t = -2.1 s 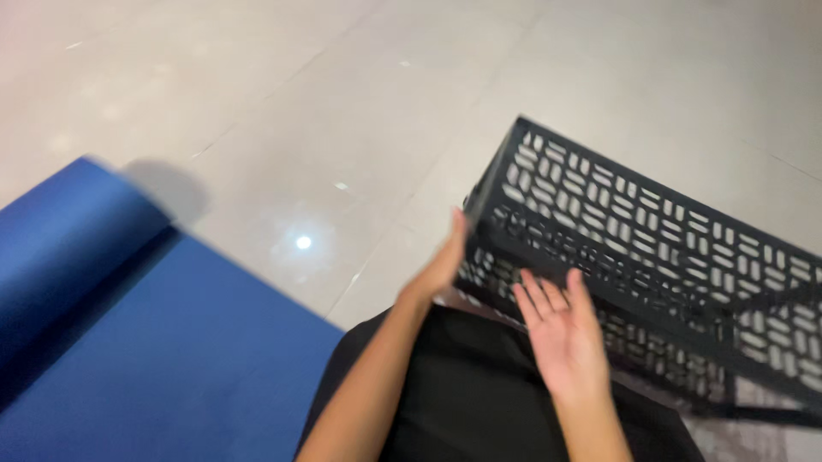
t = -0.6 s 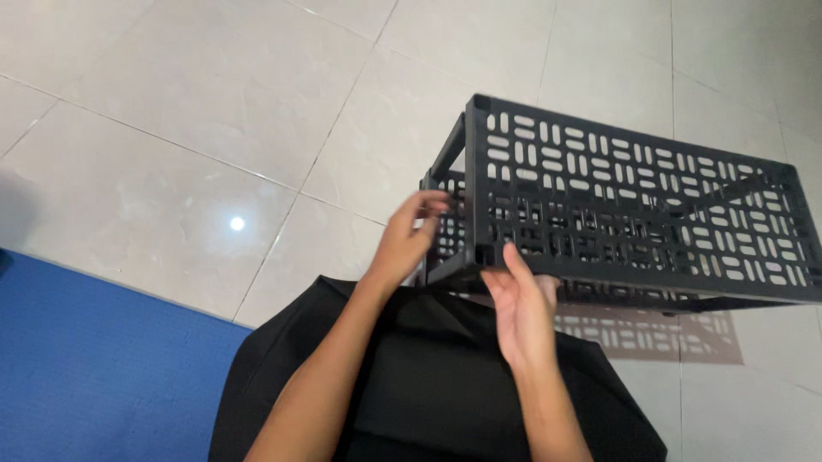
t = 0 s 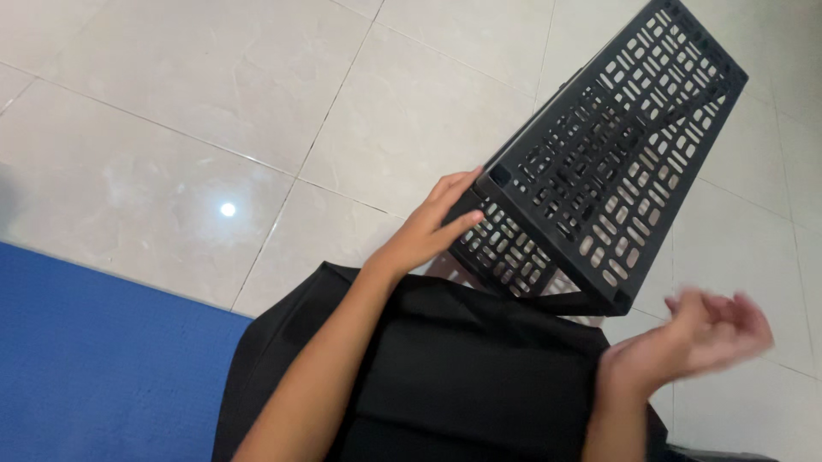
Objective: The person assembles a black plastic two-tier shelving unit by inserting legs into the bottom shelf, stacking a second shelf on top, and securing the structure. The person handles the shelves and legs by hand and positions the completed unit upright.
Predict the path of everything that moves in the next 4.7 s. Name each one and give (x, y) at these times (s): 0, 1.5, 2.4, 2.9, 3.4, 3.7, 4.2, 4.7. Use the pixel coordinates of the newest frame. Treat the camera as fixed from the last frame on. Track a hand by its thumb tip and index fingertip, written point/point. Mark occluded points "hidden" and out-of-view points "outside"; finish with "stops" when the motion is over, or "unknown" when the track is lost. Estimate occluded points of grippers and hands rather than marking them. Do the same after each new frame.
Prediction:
black plastic two-tier shelving unit: (601, 167) (631, 175) (555, 180) (580, 197) (580, 189) (573, 184) (584, 202) (578, 205)
left hand: (483, 215)/(485, 168) (495, 265)/(507, 260) (382, 144)/(353, 92) (397, 163)/(374, 131) (441, 228)/(443, 221) (442, 228)/(440, 219) (443, 231)/(447, 222) (383, 129)/(398, 128)
right hand: (673, 294)/(713, 292) (607, 286)/(588, 263) (573, 267)/(540, 260) (595, 252)/(576, 243) (451, 204)/(454, 206) (448, 198)/(453, 204) (444, 216)/(465, 218) (389, 156)/(397, 131)

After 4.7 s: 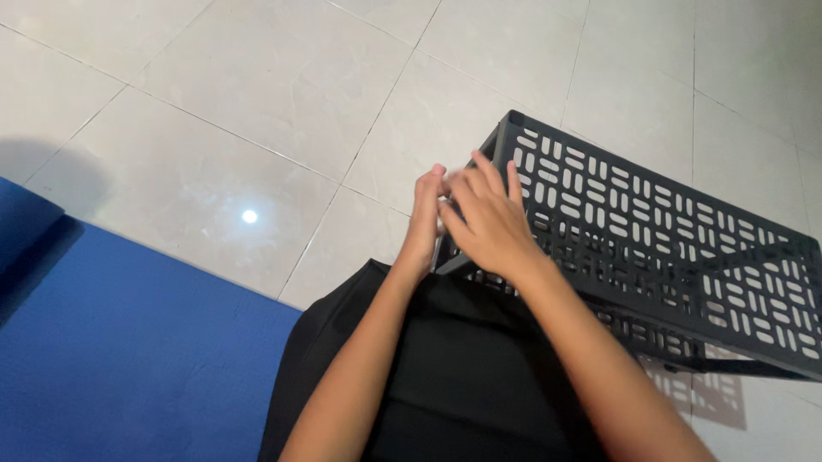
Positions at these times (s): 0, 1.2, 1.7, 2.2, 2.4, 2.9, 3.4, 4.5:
black plastic two-tier shelving unit: (629, 250) (675, 240) (670, 259) (627, 197) (618, 205) (627, 191) (626, 203) (592, 180)
left hand: (434, 173)/(442, 169) (491, 212)/(486, 180) (477, 198)/(513, 219) (597, 342)/(600, 289) (539, 358)/(544, 337) (503, 257)/(499, 241) (494, 256)/(500, 232) (603, 374)/(593, 326)
right hand: (445, 201)/(451, 176) (445, 179)/(453, 139) (520, 231)/(554, 207) (609, 229)/(609, 188) (611, 240)/(614, 197) (499, 157)/(521, 96) (494, 149)/(522, 105) (645, 331)/(631, 275)

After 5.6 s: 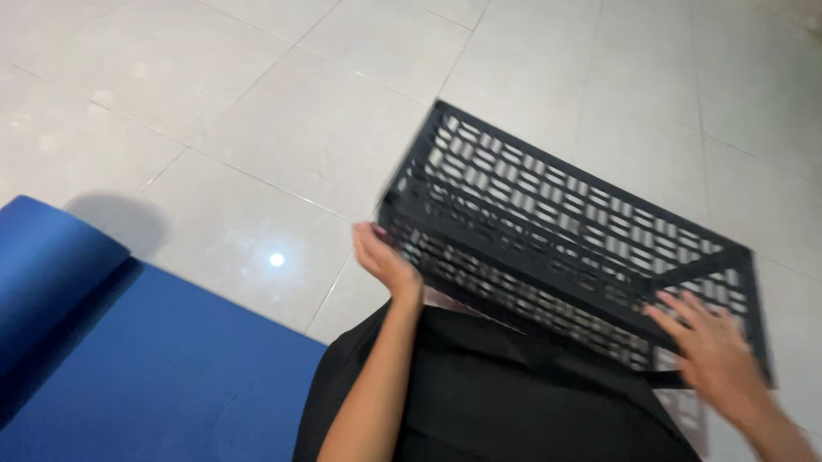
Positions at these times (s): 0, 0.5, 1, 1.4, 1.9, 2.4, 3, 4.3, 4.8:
black plastic two-tier shelving unit: (565, 244) (595, 256) (591, 255) (581, 259) (570, 224) (600, 224) (588, 221) (632, 229) (566, 222)
left hand: (363, 224)/(382, 232) (466, 213)/(474, 213) (467, 223)/(480, 219) (468, 235)/(477, 238) (408, 226)/(425, 222) (479, 254)/(495, 281) (483, 250)/(494, 239) (562, 300)/(552, 294) (548, 283)/(526, 276)
right hand: (676, 360)/(652, 307) (588, 255)/(630, 202) (454, 209)/(482, 161) (463, 237)/(494, 197) (531, 330)/(525, 274) (484, 197)/(502, 146) (456, 210)/(472, 160) (672, 397)/(617, 377) (633, 315)/(601, 319)

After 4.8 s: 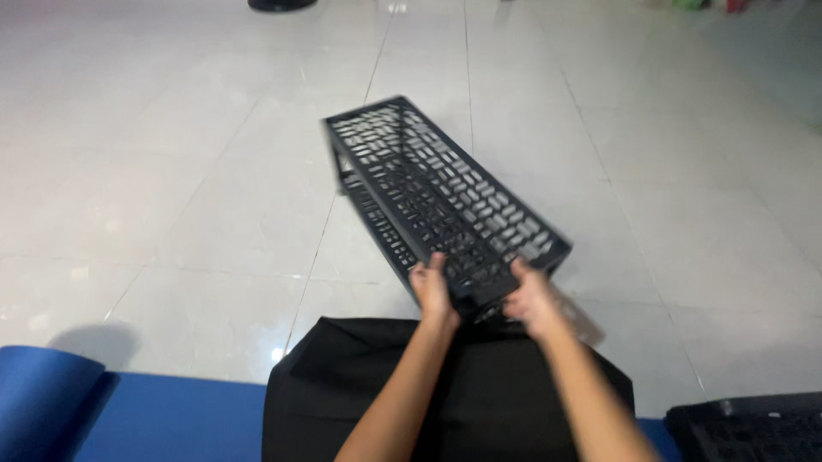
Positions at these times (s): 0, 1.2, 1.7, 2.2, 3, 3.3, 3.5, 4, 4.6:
black plastic shelf leg: hidden hidden hidden outside (439, 455) outside outside (553, 397) (581, 319)
black plastic shelf leg: hidden hidden hidden hidden (361, 443) outside outside (348, 393) (342, 281)
left hand: (437, 257)/(427, 259) (671, 409)/(674, 389) outside outside (346, 392)/(382, 409) (350, 416)/(383, 436) (363, 435)/(391, 419) (305, 433)/(390, 386) (366, 300)/(374, 319)
right hand: (517, 255)/(501, 269) outside outside outside (466, 432)/outside (464, 440)/outside outside (575, 454)/(542, 365) (559, 350)/(544, 321)

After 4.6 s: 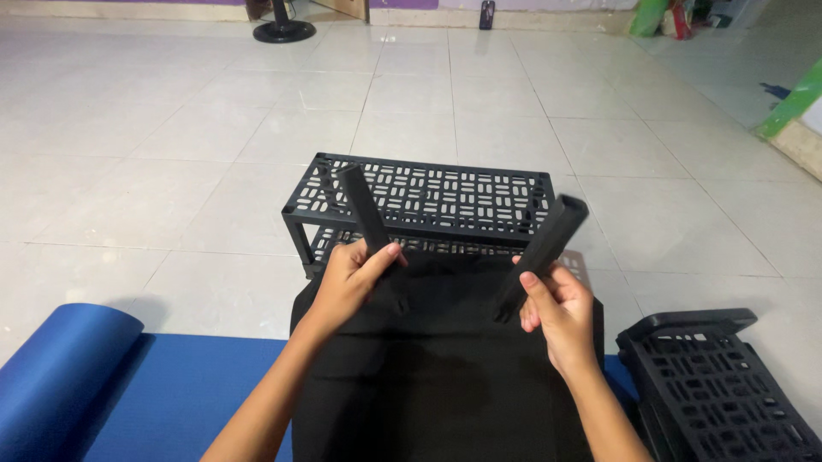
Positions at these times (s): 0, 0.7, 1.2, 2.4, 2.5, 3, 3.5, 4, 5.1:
black plastic shelf leg: (539, 257) (611, 172) (589, 189) (561, 195) stops
black plastic shelf leg: (375, 237) (434, 192) (428, 197) stops
left hand: (393, 248)/(397, 265) (446, 199)/(450, 172) (533, 237)/(528, 200) (535, 241)/(529, 210) stops
right hand: (525, 276)/(516, 263) (600, 176)/(606, 169) (580, 197)/(584, 187) (542, 145)/(551, 139) (539, 145)/(549, 141) (537, 151)/(542, 161) (550, 159)/(560, 175) (547, 167)/(554, 181) (551, 170)/(559, 184)

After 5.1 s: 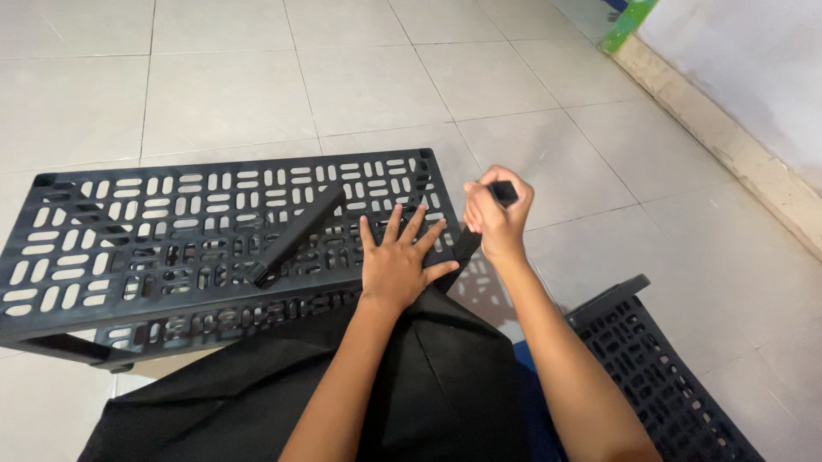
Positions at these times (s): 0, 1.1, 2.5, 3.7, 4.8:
black plastic two-tier shelving unit: (234, 249) (234, 249) (285, 289) (267, 300) (298, 288)
black plastic shelf leg: (480, 225) (485, 231) hidden hidden (213, 435)
black plastic shelf leg: (297, 234) (297, 234) (209, 284) (175, 332) (125, 356)
right hand: (469, 185)/(482, 205) (465, 208)/(479, 218) (72, 294)/(107, 311) (13, 408)/(22, 428) outside

